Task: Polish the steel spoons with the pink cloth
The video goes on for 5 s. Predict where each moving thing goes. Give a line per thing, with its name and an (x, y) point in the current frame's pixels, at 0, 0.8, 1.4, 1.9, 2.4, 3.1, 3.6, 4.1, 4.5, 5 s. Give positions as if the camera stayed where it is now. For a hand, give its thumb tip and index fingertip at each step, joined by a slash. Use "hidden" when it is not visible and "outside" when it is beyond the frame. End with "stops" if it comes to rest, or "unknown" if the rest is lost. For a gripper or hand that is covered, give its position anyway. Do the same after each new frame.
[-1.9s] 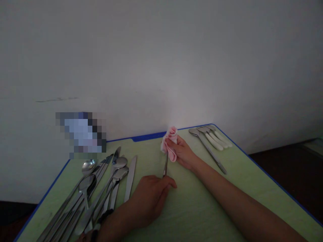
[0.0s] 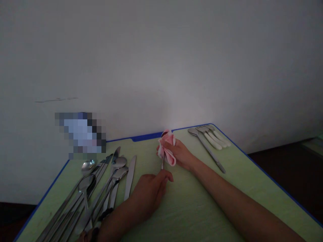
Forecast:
pink cloth: (167, 147) (163, 152) (175, 144) (167, 147) (163, 152) (163, 154) (162, 154) (164, 152) (168, 146) (165, 149)
long steel spoon with round bowl: (163, 165) (160, 162) (170, 154) (164, 153) (160, 151) (157, 150) (159, 145) (163, 155) (168, 168) (160, 168)
left hand: (164, 179)/(171, 181) (164, 178)/(169, 182) (164, 173)/(164, 171) (164, 172)/(164, 184) (161, 165)/(160, 179) (160, 165)/(162, 180) (159, 162)/(160, 183) (164, 172)/(162, 186) (167, 189)/(167, 195) (164, 172)/(164, 180)
right hand: (162, 140)/(161, 145) (163, 138)/(157, 150) (173, 130)/(169, 138) (167, 135)/(161, 145) (159, 152)/(154, 153) (157, 157)/(151, 157) (158, 159)/(150, 156) (163, 143)/(157, 149) (165, 137)/(164, 139) (161, 141)/(160, 148)

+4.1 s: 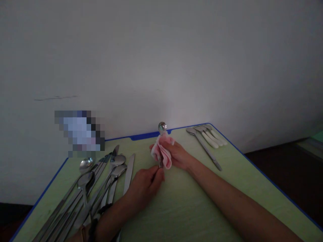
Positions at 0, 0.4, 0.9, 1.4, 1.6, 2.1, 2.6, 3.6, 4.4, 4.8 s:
pink cloth: (163, 150) (166, 144) (164, 147) (164, 148) (164, 147) (165, 147) stops
long steel spoon with round bowl: (161, 153) (166, 165) (158, 165) (159, 166) (160, 165) (160, 164) (159, 166) (161, 170) stops
left hand: (162, 169)/(160, 182) (165, 185)/(165, 191) (162, 169)/(162, 176) (163, 169)/(163, 177) (163, 171)/(166, 172) (164, 171)/(167, 175) (165, 172)/(167, 175) (167, 177)/(167, 180) stops
right hand: (162, 141)/(155, 147) (163, 135)/(162, 137) (159, 139)/(159, 146) (160, 142)/(159, 138) (162, 136)/(159, 137) (159, 139)/(159, 142) (160, 138)/(158, 144) stops

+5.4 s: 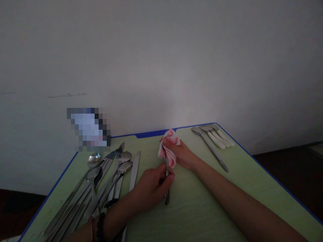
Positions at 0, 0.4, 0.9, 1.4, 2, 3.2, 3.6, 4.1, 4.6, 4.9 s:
pink cloth: (169, 147) (168, 147) (168, 148) (169, 148) (172, 143) (178, 140) (177, 139) (173, 140) (171, 145) (171, 146)
long steel spoon with round bowl: (167, 169) (168, 170) (168, 170) (168, 170) (170, 163) (171, 155) (169, 154) (169, 154) (167, 151) (165, 150)
left hand: (173, 175)/(172, 179) (173, 177)/(172, 181) (173, 176)/(172, 180) (173, 177)/(172, 180) (173, 179)/(174, 180) (171, 178)/(168, 157) (169, 175)/(170, 159) (169, 174)/(169, 158) (170, 176)/(171, 160) (166, 164)/(171, 168)
right hand: (164, 140)/(162, 143) (163, 141)/(162, 142) (163, 144)/(163, 142) (163, 143)/(162, 142) (170, 131)/(172, 138) (178, 128)/(176, 134) (176, 131)/(173, 135) (182, 126)/(173, 131) (179, 126)/(165, 135) (179, 126)/(167, 133)

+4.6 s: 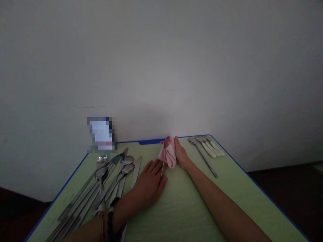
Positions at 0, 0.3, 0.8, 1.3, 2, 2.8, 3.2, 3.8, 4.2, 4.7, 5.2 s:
long steel spoon with round bowl: (164, 158) (162, 156) (161, 157) (159, 154) (157, 154) (161, 155) (163, 157) (160, 157) (162, 157) (163, 158) (160, 156)
left hand: (166, 179)/(167, 167) (163, 167)/(167, 172) (161, 166)/(164, 177) (160, 164)/(161, 175) (158, 163)/(163, 165) (162, 167)/(164, 175) (163, 168)/(168, 170) (161, 169)/(159, 153) (162, 171)/(164, 155) (163, 171)/(163, 156) (160, 165)/(159, 151)
right hand: (175, 136)/(163, 144) (175, 137)/(165, 142) (162, 161)/(161, 146) (165, 145)/(163, 145) (167, 143)/(165, 138) (168, 147)/(164, 143) (171, 140)/(167, 140) stops

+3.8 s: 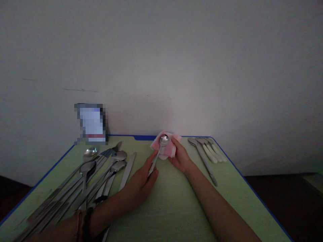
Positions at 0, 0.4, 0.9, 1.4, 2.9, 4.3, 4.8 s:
left hand: (157, 170)/(157, 151) (157, 172)/(162, 153) (158, 172)/(161, 154) (156, 165)/(157, 149) (154, 168)/(159, 149) (155, 174)/(159, 156) (153, 179)/(160, 158)

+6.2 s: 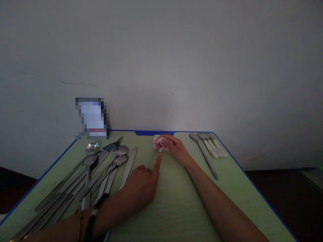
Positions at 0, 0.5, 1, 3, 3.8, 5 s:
pink cloth: (160, 143) (161, 143) (169, 138) hidden (168, 139) (166, 133)
long steel spoon with round bowl: (159, 156) (161, 157) (162, 152) hidden (166, 160) (159, 144)
left hand: (154, 176)/(162, 155) (155, 175)/(164, 156) (156, 170)/(159, 152) (166, 183)/(168, 165) (167, 183)/(167, 159) (156, 156)/(158, 168)
right hand: (163, 140)/(157, 139) (161, 140)/(158, 138) (175, 129)/(170, 134) unknown

